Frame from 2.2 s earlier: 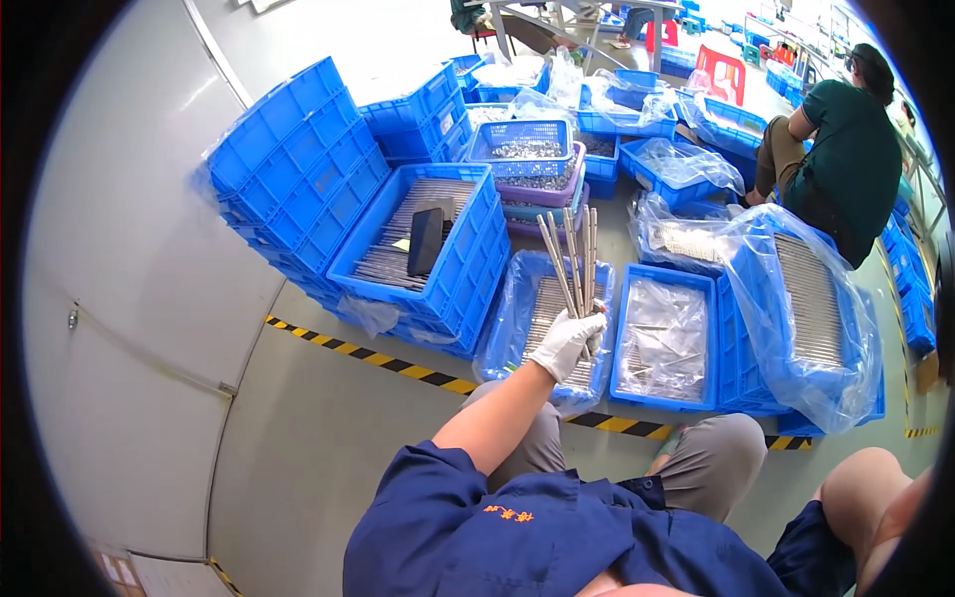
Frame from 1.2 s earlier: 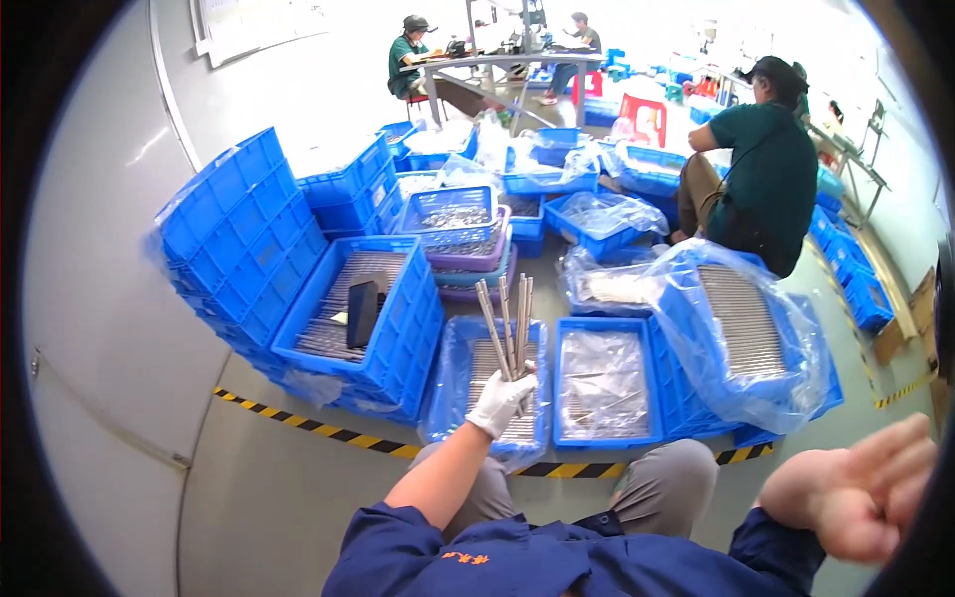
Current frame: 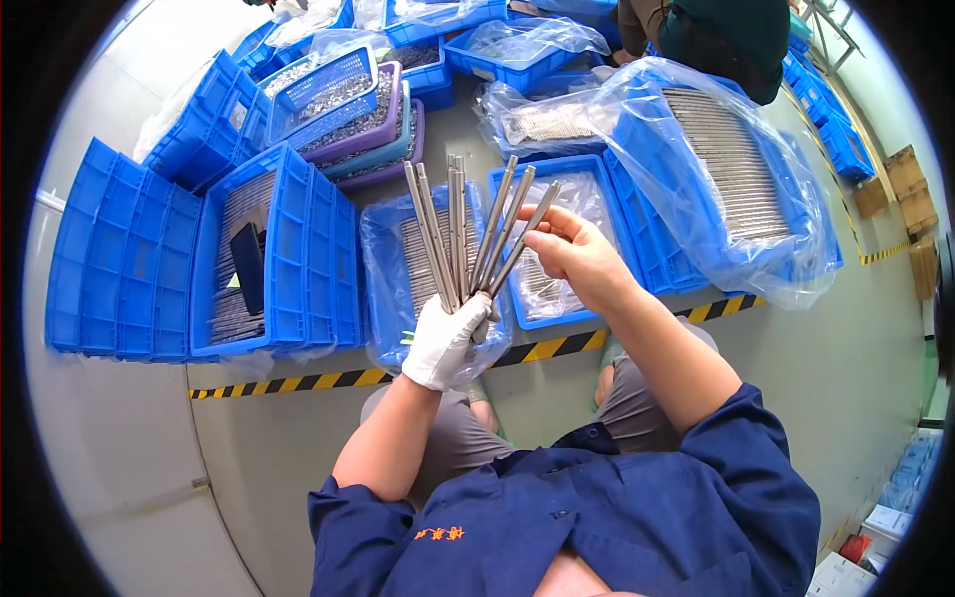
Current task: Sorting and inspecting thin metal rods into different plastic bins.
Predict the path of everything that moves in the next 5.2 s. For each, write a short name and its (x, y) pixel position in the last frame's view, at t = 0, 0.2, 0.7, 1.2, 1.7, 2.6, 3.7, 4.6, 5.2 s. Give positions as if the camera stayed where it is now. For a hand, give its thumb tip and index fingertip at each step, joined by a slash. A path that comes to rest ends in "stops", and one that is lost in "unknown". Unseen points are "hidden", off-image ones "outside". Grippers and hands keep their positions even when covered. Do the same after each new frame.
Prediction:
bundle of thin metal rods: (464, 254) (475, 255) (472, 260) (462, 266) (519, 290) (480, 290) (560, 421) (465, 268) (455, 271)
left hand: (485, 294)/(489, 306) (497, 298)/(498, 312) (494, 303)/(498, 310) (479, 295)/(483, 289) (482, 313)/(545, 315) (500, 304)/(513, 291) (578, 463)/(585, 457) (483, 313)/(492, 321) (479, 328)/(486, 322)
right hand: (529, 234)/(515, 216) (513, 231)/(515, 233) (522, 220)/(519, 237) (572, 185)/(566, 218) (513, 216)/(489, 217) (482, 340)/(474, 334) (540, 417)/(537, 421) (549, 297)/(512, 291) (564, 204)/(541, 182)

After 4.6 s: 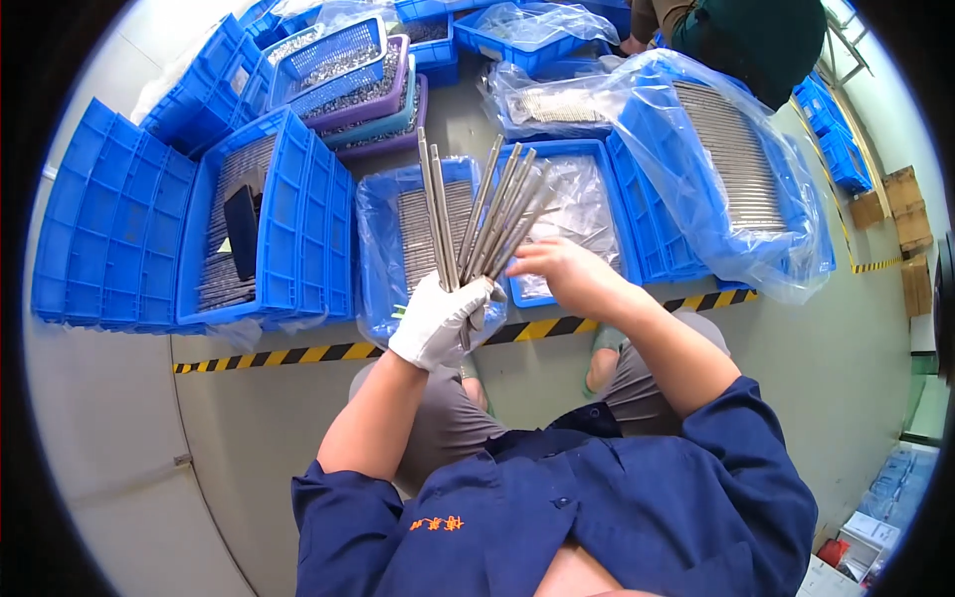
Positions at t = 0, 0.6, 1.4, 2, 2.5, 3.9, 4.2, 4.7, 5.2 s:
bundle of thin metal rods: (472, 239) (461, 241) (481, 253) (469, 251) (478, 258) (502, 273) (506, 274) (515, 275) (525, 282)
small metal ring gauge: hidden (555, 193) (561, 192) (546, 188) (589, 212) (577, 227) (593, 210) (599, 219) (585, 215)
left hand: (488, 284)/(496, 294) (483, 299)/(490, 295) (504, 303)/(500, 302) (488, 301)/(496, 300) (494, 312)/(496, 314) (502, 324)/(502, 328) (504, 328)/(506, 329) (506, 331)/(505, 330) (513, 338)/(506, 334)
right hand: (552, 275)/(515, 266) (576, 179)/(553, 157) (572, 199)/(562, 176) (559, 216)/(546, 187) (596, 234)/(577, 197) (585, 247)/(572, 218) (598, 222)/(582, 193) (596, 235)/(583, 203) (588, 229)/(575, 201)

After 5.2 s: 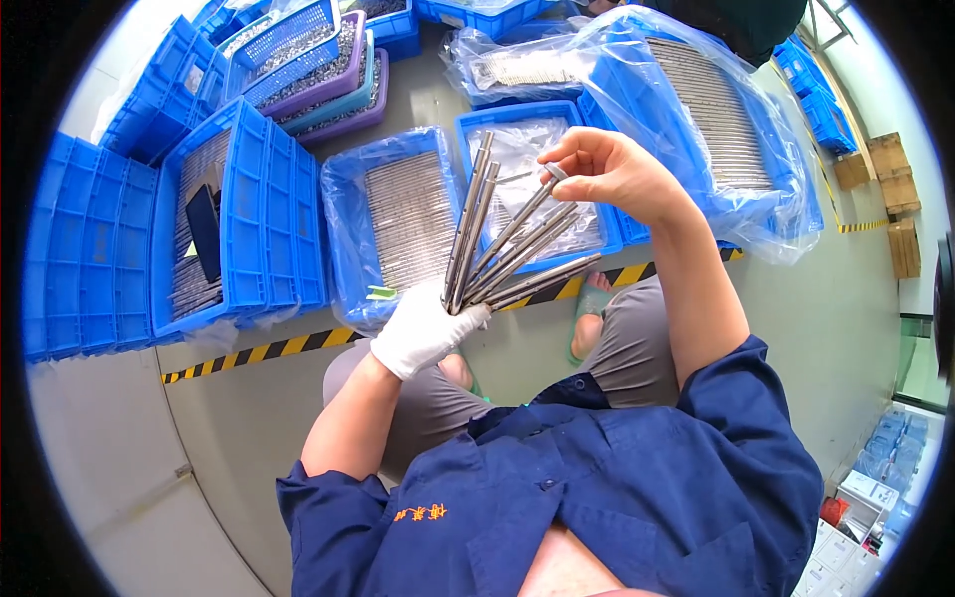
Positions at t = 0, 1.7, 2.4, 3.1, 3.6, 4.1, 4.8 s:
bundle of thin metal rods: (495, 251) (520, 297) (530, 297) (484, 296) (532, 205) (507, 231) (447, 213)
small metal ring gauge: (555, 175) (564, 164) (591, 159) hidden hidden hidden hidden
left hand: (486, 312)/(479, 307) (512, 344)/(525, 323) (520, 348)/(534, 320) (499, 307)/(499, 318) (424, 216)/(460, 214) (499, 295)/(544, 301) (469, 260)/(473, 272)
right hand: (560, 190)/(544, 161) (577, 167)/(549, 152) (594, 173)/(577, 147) (477, 281)/(463, 270) (478, 214)/(488, 213) (478, 258)/(475, 257) (519, 220)/(493, 198)

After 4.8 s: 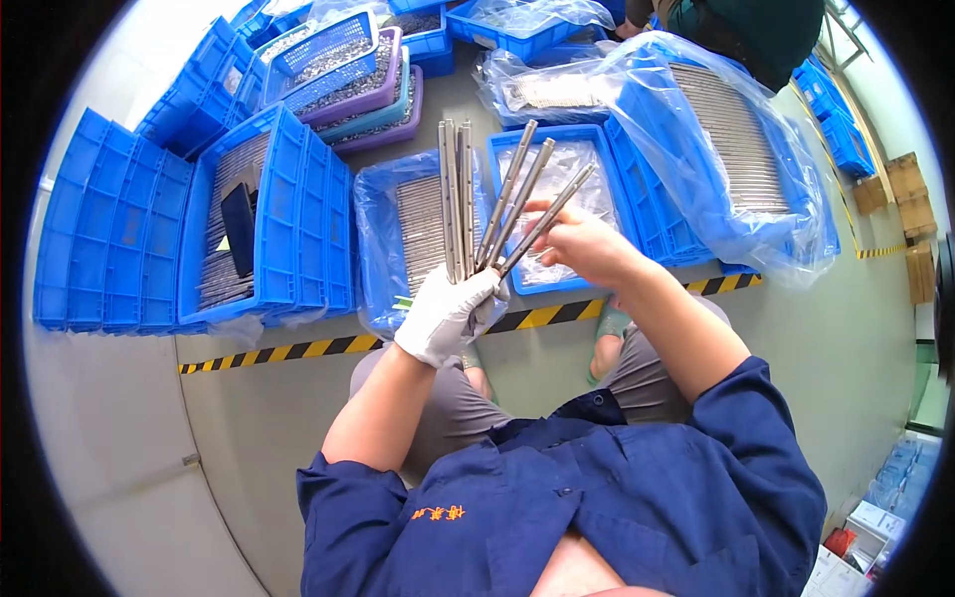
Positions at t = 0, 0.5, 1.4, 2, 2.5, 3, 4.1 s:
bundle of thin metal rods: (480, 227) (470, 233) (493, 243) (498, 253) (507, 251) (501, 250) (524, 275)
small metal ring gauge: hidden (588, 159) (597, 184) (581, 205) (593, 182) (584, 189) (578, 203)
left hand: (498, 272)/(502, 285) (488, 269)/(496, 290) (491, 294)/(490, 299) (495, 299)/(492, 304) (500, 305)/(495, 303) (496, 296)/(495, 278) (511, 320)/(516, 303)
right hand: (547, 238)/(523, 216) (584, 167)/(567, 143) (605, 195)/(589, 163) (585, 224)/(573, 192) (599, 192)/(579, 174) (585, 197)/(575, 182) (582, 219)/(567, 195)

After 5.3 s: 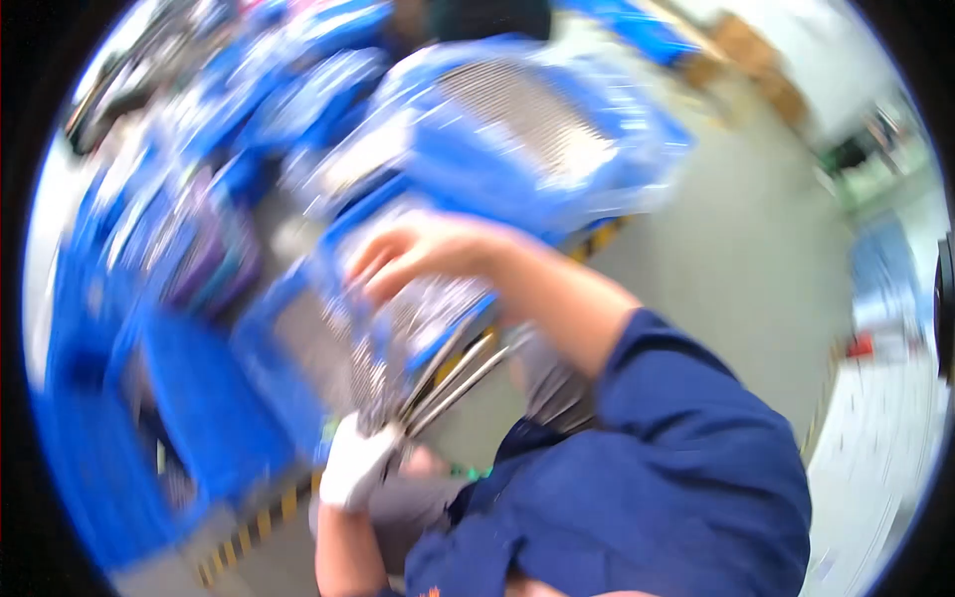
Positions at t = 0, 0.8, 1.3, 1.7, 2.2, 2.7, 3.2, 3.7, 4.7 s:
bundle of thin metal rods: (403, 381) (428, 380) (431, 384) (435, 378) (407, 386) (294, 372) (325, 342) (331, 341) hidden
small metal ring gauge: hidden (388, 273) (399, 289) (403, 291) (438, 160) (458, 176) (471, 201) (453, 220) (441, 234)
left hand: (399, 424)/(404, 425) (421, 429)/(424, 417) (432, 434)/(435, 436) (433, 431)/(435, 436) (425, 436)/(435, 422) (281, 393)/(280, 392) (306, 355)/(310, 349) (332, 355)/(313, 331) (332, 348)/(332, 347)
right hand: (382, 289)/(364, 276) (399, 292)/(373, 274) (415, 309)/(386, 287) (416, 311)/(387, 288) (444, 148)/(420, 147) (464, 168)/(441, 156) (470, 198)/(465, 188) (453, 217)/(449, 207) (437, 243)/(436, 230)

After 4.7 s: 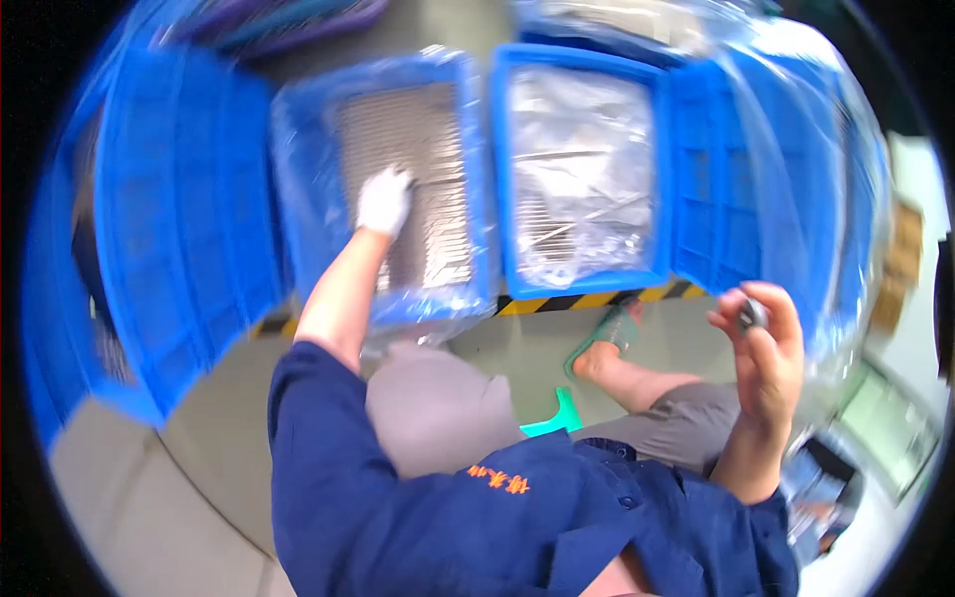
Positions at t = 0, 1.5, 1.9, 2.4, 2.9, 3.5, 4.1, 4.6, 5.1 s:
small metal ring gauge: (752, 315) (790, 408) (802, 399) (805, 402) (803, 394) (793, 421) hidden hidden hidden
bundle of thin metal rods: hidden (815, 268) (814, 266) (817, 275) (825, 263) (860, 256) (680, 539) (547, 417) (580, 480)
left hand: (404, 186)/(403, 182) (798, 277)/(805, 248) (795, 274)/(793, 252) (807, 291)/(794, 252) (815, 278)/(806, 256) (827, 291)/(820, 261) (630, 568)/(617, 497) (385, 430)/(442, 396) (532, 502)/(559, 467)
right hand: (746, 329)/(740, 286) (788, 427)/(793, 393) (800, 422)/(805, 385) (804, 423)/(807, 390) (804, 418)/(802, 381) (788, 447)/(792, 408) (677, 544)/(619, 497) (551, 466)/(537, 433) (528, 484)/(520, 446)

